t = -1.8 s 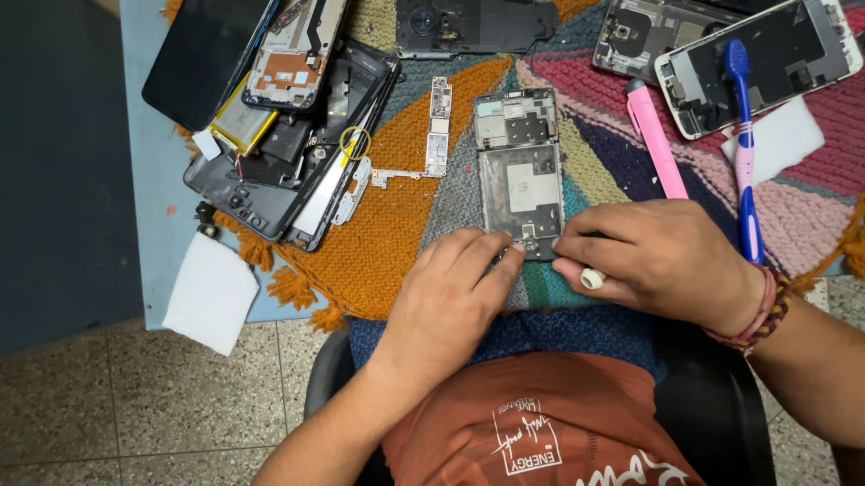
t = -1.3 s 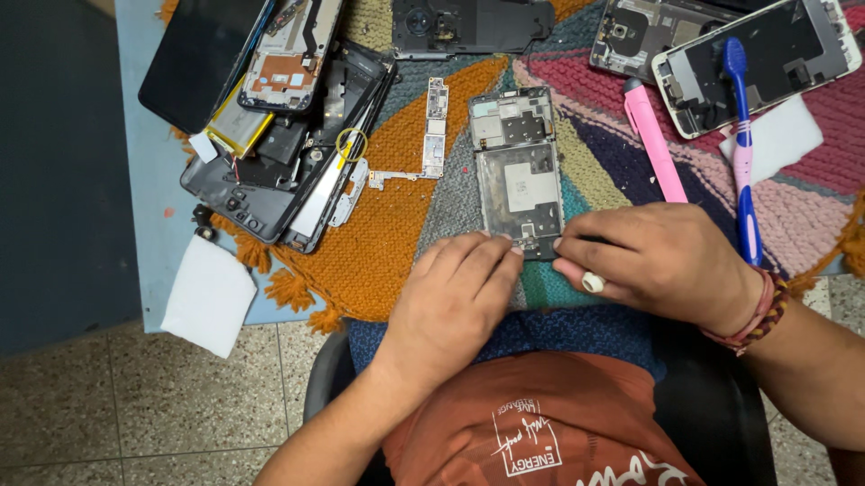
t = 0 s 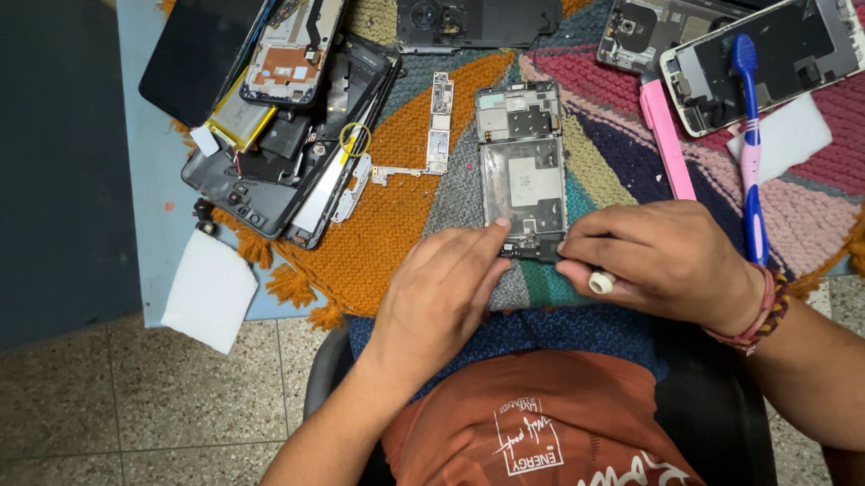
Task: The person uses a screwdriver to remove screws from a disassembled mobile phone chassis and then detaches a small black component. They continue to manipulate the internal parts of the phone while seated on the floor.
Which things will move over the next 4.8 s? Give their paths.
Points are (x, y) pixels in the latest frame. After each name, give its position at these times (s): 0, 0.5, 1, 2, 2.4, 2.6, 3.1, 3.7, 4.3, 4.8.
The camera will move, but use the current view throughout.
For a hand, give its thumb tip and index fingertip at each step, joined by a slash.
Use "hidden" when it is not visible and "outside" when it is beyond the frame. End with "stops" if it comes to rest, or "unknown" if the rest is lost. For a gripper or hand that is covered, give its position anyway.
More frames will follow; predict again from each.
red screwdriver with white cap: (603, 281) (598, 267) (595, 263) (600, 261) (607, 263) (604, 265) (602, 264) (588, 263) (569, 244) (561, 240)
left hand: (505, 270)/(505, 218) (504, 268)/(486, 194) (505, 270)/(502, 210) (497, 276)/(508, 255) (497, 274)/(509, 255) (497, 275)/(509, 253) stops
right hand: (561, 274)/(571, 255) (566, 266)/(573, 249) (565, 268)/(570, 244) (577, 270)/(577, 248) (603, 268)/(566, 246) (606, 270)/(565, 248) (577, 275)/(577, 249) (558, 266)/(561, 244) (538, 258)/(540, 232) (536, 250)/(536, 235)

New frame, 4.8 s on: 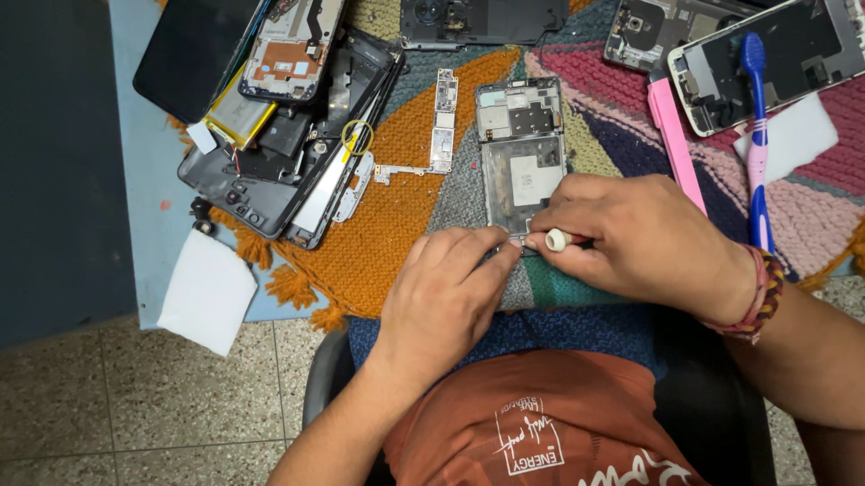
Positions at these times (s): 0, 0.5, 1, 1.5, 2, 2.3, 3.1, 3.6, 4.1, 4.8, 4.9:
disassembled phone chassis: (522, 165) (522, 163) (521, 158) (521, 166) (523, 166) (522, 167) (521, 164) (516, 166) (522, 207) (529, 243) (528, 244)
red screwdriver with white cap: (565, 239) (553, 238) (583, 245) (587, 256) (595, 263) (590, 260) (586, 260) (587, 260) (593, 293) (650, 366) (652, 366)
left hand: (502, 274)/(515, 247) (500, 274)/(514, 245) (504, 274)/(517, 240) (508, 275)/(519, 238) (503, 272)/(515, 248) (505, 273)/(513, 249) (506, 285)/(521, 243) (509, 285)/(534, 243) (529, 326)/(541, 287) (528, 337)/(547, 307) (537, 334)/(550, 304)
right hand: (539, 250)/(539, 234) (540, 253)/(537, 225) (557, 269)/(558, 226) (559, 265)/(568, 245) (562, 270)/(567, 249) (565, 271)/(562, 250) (578, 264)/(552, 251) (565, 267)/(557, 230) (570, 309)/(567, 275) (605, 311)/(592, 302) (606, 311)/(593, 301)

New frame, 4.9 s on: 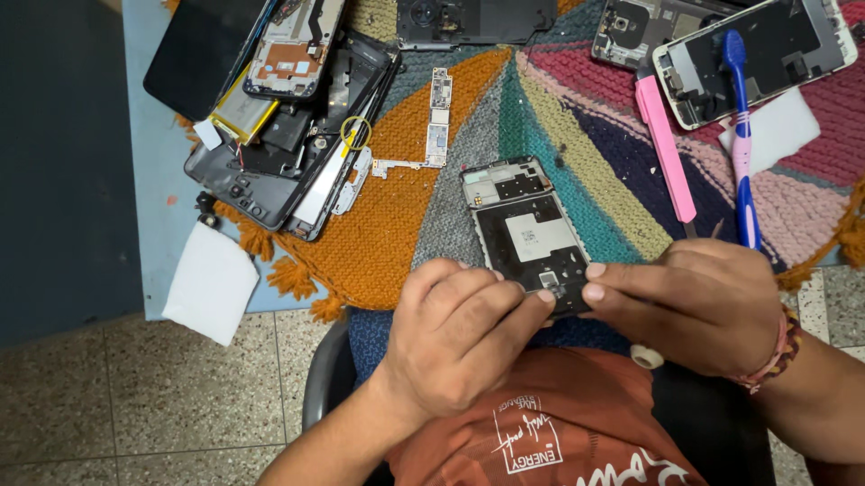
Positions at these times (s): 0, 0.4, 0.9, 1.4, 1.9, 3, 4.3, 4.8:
disassembled phone chassis: (524, 236) (523, 231) (505, 197) stops
red screwdriver with white cap: (647, 355) (648, 349) (596, 306) (572, 305) (570, 306) (587, 306) (587, 297) (581, 297)
left hand: (534, 323)/(546, 294) (527, 316)/(541, 290) (499, 300)/(512, 267) (502, 299)/(506, 265) (501, 297)/(506, 264) (513, 298)/(503, 262) (506, 304)/(504, 274) (502, 305)/(505, 273)
right hand: (602, 302)/(589, 292) (610, 301)/(587, 290) (556, 301)/(567, 265) (549, 290)/(547, 269) (545, 286)/(540, 263) (547, 284)/(558, 264) (559, 285)/(553, 266) (565, 287)/(553, 269)

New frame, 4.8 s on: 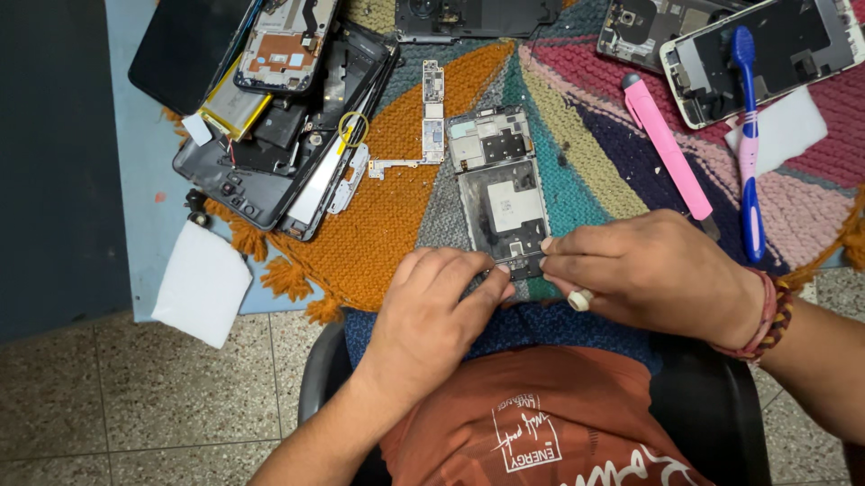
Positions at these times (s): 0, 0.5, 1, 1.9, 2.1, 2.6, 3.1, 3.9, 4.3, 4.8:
disassembled phone chassis: (501, 194) (498, 194) (497, 196) (504, 209) (505, 210) (503, 211) (499, 214) stops
red screwdriver with white cap: (581, 298) (581, 298) (566, 293) (576, 319) (583, 323) (581, 325) (575, 318) (575, 308) (550, 286) (561, 311)
left hand: (500, 306)/(504, 274) (504, 302)/(502, 276) (501, 297)/(499, 280) (516, 313)/(514, 282) (516, 311)/(513, 283) (516, 306)/(512, 285) (505, 305)/(521, 281) (507, 305)/(499, 279) stops
right hand: (565, 288)/(553, 269) (563, 290)/(553, 269) (567, 288)/(544, 271) (546, 304)/(549, 279) (547, 304)/(550, 281) (544, 305)/(549, 286) (546, 306)/(545, 289) (539, 304)/(544, 278) (521, 281)/(524, 267) (529, 307)/(531, 284)

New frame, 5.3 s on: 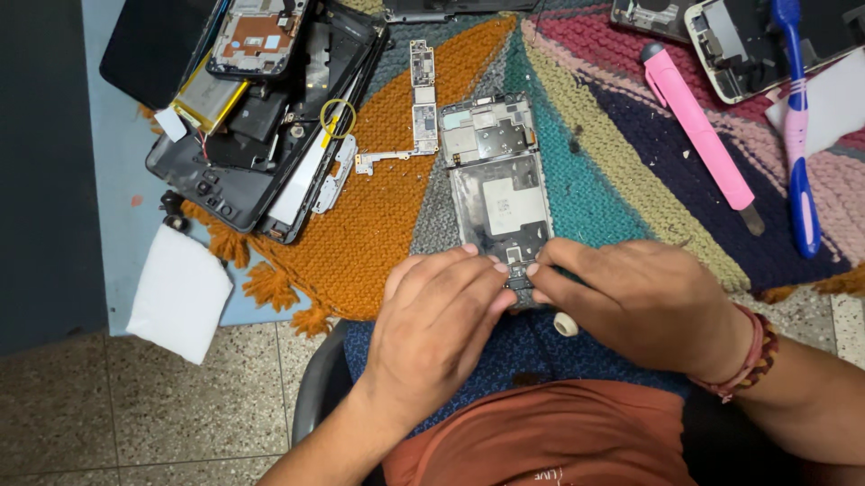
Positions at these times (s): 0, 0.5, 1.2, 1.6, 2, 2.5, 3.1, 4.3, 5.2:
red screwdriver with white cap: (566, 323) (547, 326) (546, 322) (540, 321) (554, 320) (524, 314) (591, 298) (579, 295) (579, 300)
left hand: (508, 302)/(500, 272) (507, 298)/(500, 273) (507, 301)/(500, 276) (505, 301)/(496, 269) (486, 304)/(468, 235) (476, 304)/(466, 228) (495, 307)/(474, 229) (491, 314)/(508, 280) (492, 311)/(510, 279)
right hand: (546, 292)/(541, 270) (550, 305)/(538, 268) (556, 308)/(540, 271) (544, 298)/(533, 265) (534, 304)/(531, 267) (500, 308)/(505, 272) (560, 303)/(562, 263) (546, 293)/(541, 260) (556, 292)/(533, 265)

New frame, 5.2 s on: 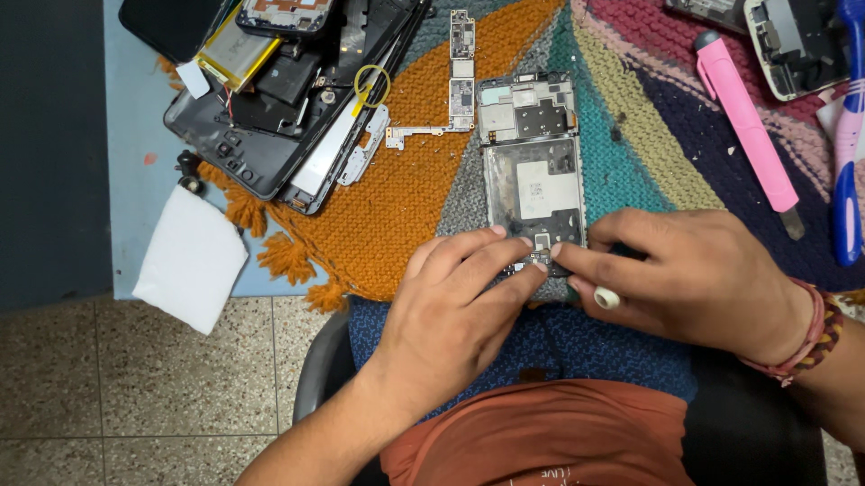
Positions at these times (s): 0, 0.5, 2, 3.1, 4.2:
red screwdriver with white cap: (608, 297) (602, 309) (784, 316) (633, 348) (677, 349)
right hand: (583, 287)/(562, 257) (582, 289)/(560, 257) (741, 315)/(769, 299) (613, 365)/(613, 345) (612, 345)/(607, 319)

